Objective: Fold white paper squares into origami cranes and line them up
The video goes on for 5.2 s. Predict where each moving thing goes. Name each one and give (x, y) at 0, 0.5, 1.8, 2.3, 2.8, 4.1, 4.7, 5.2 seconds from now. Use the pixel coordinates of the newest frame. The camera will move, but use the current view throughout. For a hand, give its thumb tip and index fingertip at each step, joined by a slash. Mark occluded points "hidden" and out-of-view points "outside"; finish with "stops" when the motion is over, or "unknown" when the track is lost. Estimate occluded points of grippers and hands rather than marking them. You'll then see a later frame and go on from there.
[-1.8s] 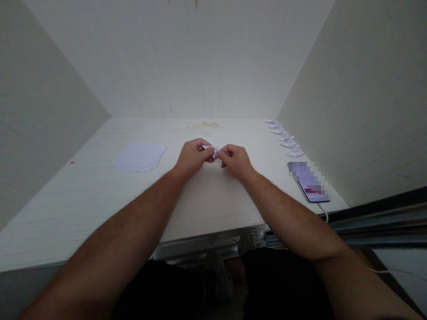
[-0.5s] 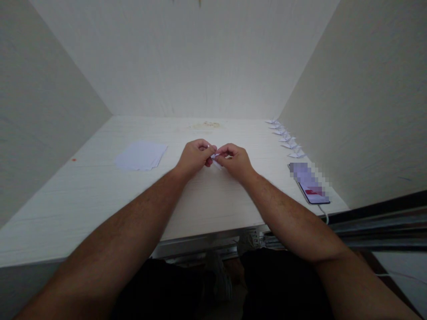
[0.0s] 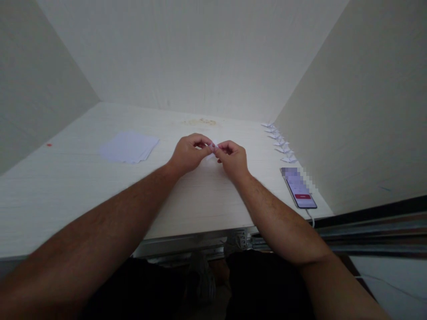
white origami crane: (213, 149) (213, 150) (212, 146) (212, 147) (212, 149) (212, 151) (210, 150) (210, 141)
left hand: (216, 150)/(213, 147) (213, 145)/(209, 146) (215, 148)/(210, 146) (212, 142)/(204, 146) (211, 142)/(207, 147) (215, 152)/(209, 146) (211, 151)/(209, 146) (205, 136)/(205, 138)
right hand: (212, 147)/(216, 151) (214, 145)/(219, 148) (212, 148)/(216, 155) (214, 147)/(216, 153) (215, 150)/(217, 156) (212, 152)/(215, 157) (219, 154)/(219, 160) (224, 144)/(225, 149)

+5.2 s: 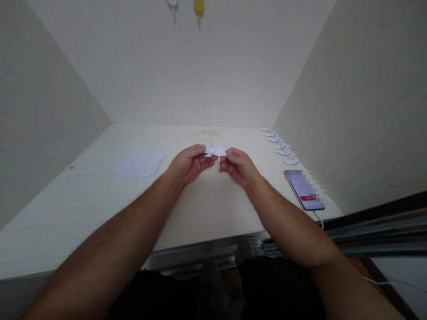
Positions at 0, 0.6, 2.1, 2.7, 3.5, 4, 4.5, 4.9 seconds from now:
white origami crane: (213, 151) (213, 151) (219, 155) (213, 150) (216, 150) (243, 130) (252, 126) (253, 128)
left hand: (208, 147)/(208, 149) (208, 146)/(205, 149) (215, 154)/(214, 157) (206, 147)/(203, 154) (213, 149)/(212, 155) (216, 153)/(215, 155) (217, 155)/(216, 158) (217, 156)/(216, 159)
right hand: (226, 153)/(227, 157) (224, 154)/(226, 157) (225, 152)/(223, 155) (217, 158)/(222, 160) (225, 152)/(227, 157) (252, 129)/(249, 132) (260, 126)/(258, 127) (261, 128)/(259, 129)

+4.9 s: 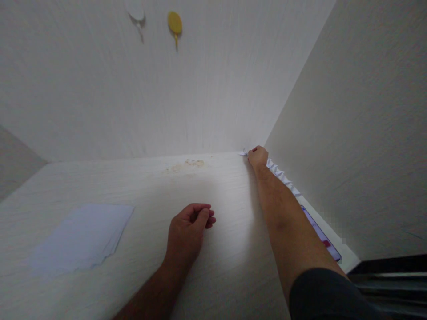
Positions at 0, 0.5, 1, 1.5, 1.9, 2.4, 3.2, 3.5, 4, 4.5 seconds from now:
white paper square: (88, 235) (88, 235) (88, 235) (88, 235) (88, 235) (88, 235) (88, 235) (88, 235) (108, 229) (107, 235)
left hand: (211, 208)/(210, 209) (210, 207)/(209, 208) (210, 207)/(209, 208) (212, 207)/(210, 208) (212, 209)/(211, 213) (218, 230)/(216, 234) (115, 240)/(101, 231) (122, 236)/(101, 230) (119, 234)/(100, 232) (112, 235)/(101, 233)
right hand: (252, 153)/(250, 153) (247, 160)/(246, 161) (238, 158)/(241, 161) (239, 161)/(240, 162) (228, 173)/(226, 183) (217, 203)/(218, 215) (215, 204)/(217, 211) stops

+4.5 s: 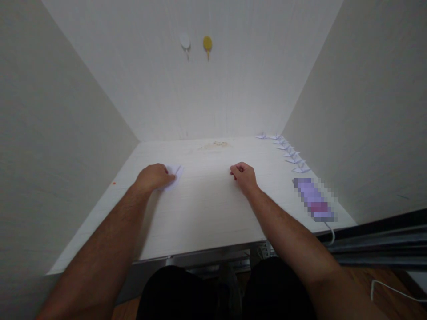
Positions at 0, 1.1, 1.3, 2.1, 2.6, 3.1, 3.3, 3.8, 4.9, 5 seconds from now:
white paper square: (172, 175) (223, 162) (223, 162) (220, 167) stops
left hand: (174, 178)/(167, 178) (217, 168)/(210, 170) (216, 167)/(210, 169) (214, 168)/(215, 172) (219, 170)/(217, 172) (218, 169)/(216, 171) (219, 169)/(217, 171) (224, 173)/(223, 173) stops
right hand: (231, 166)/(232, 172) (234, 161)/(235, 162) (234, 163)/(236, 165) (232, 164)/(233, 165) (231, 162)/(226, 163) (231, 162)/(232, 167) (229, 165)/(231, 166) (222, 170)/(228, 162) (226, 167)/(226, 168) (226, 167)/(227, 168)

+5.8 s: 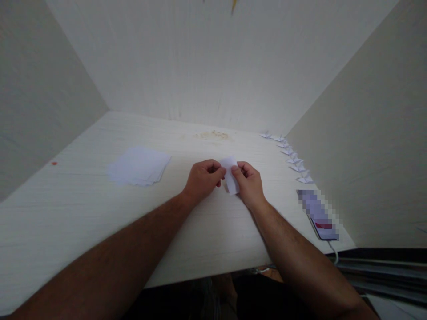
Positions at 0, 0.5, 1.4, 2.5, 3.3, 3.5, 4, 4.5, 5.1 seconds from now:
white paper square: (230, 175) (225, 178) (225, 179) (225, 179) (227, 180) (224, 179) (222, 176) (221, 173) (221, 169)
left hand: (227, 170)/(223, 176) (224, 169)/(223, 165) (223, 169)/(225, 158) (223, 169)/(225, 159) (226, 172)/(228, 160) (224, 170)/(223, 158) (221, 167)/(219, 156) (217, 164)/(213, 154) (216, 162)/(211, 150)
right hand: (231, 166)/(230, 168) (229, 170)/(234, 177) (228, 170)/(234, 177) (229, 169)/(236, 178) (237, 166)/(239, 175) (232, 166)/(234, 175) (226, 170)/(232, 181) (225, 173)/(229, 180) (224, 173)/(227, 180)

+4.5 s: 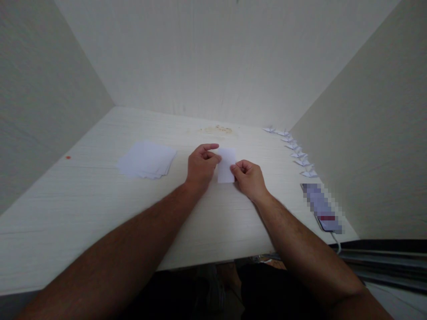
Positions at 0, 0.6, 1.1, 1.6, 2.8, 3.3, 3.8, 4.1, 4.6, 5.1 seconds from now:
white paper square: (226, 166) (226, 163) (233, 175) (231, 172) (214, 167) (220, 174) (222, 169) (228, 171) (230, 174) (230, 175)
left hand: (222, 158)/(218, 147) (221, 156)/(216, 144) (232, 165)/(231, 153) (229, 163)/(229, 154) (219, 152)/(214, 153) (225, 155)/(220, 158) (228, 157)/(226, 159) (230, 162)/(230, 163) (233, 167)/(229, 168) (233, 168)/(230, 168)
right hand: (230, 166)/(234, 174) (229, 166)/(232, 173) (243, 158)/(244, 164) (238, 161)/(239, 169) (234, 169)/(231, 157) (228, 177)/(222, 174) (227, 171)/(230, 176) (232, 165)/(235, 167) stops

